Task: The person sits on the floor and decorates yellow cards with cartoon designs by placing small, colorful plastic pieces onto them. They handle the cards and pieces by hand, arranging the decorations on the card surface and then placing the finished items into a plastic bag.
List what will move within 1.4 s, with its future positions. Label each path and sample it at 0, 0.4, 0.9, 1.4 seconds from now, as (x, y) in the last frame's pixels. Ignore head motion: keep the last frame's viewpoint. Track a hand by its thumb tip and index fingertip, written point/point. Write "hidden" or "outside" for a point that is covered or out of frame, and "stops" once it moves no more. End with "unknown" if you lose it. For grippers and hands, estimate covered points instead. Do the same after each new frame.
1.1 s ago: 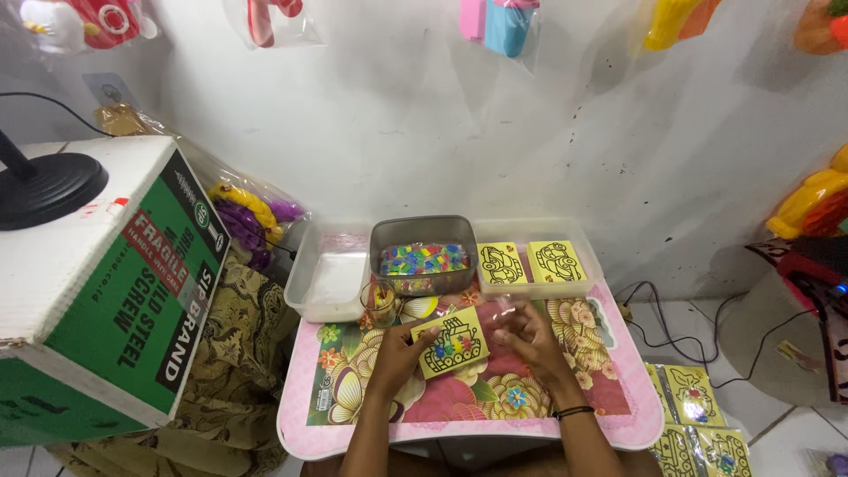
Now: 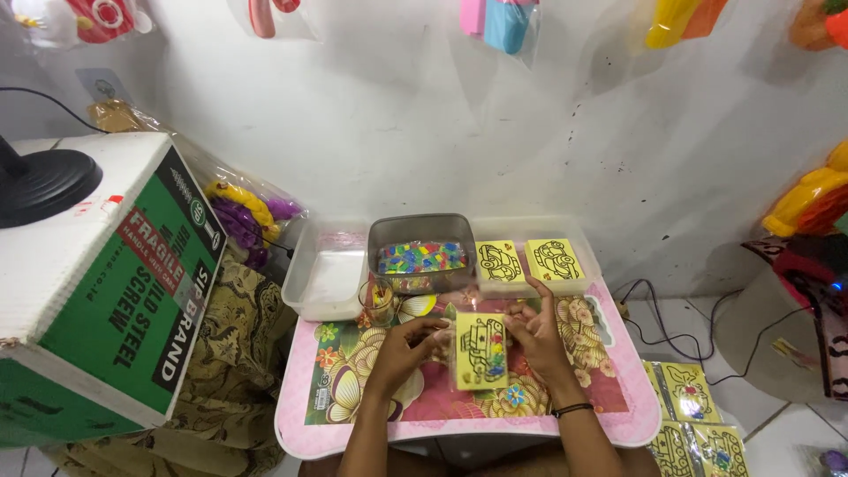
yellow cartoon card with colorful pieces in a clear plastic bag: (481, 350) (474, 356) (464, 340) (462, 339)
right hand: (505, 318)/(527, 276) (498, 324)/(504, 294) (485, 345)/(488, 298) (483, 354)/(486, 297)

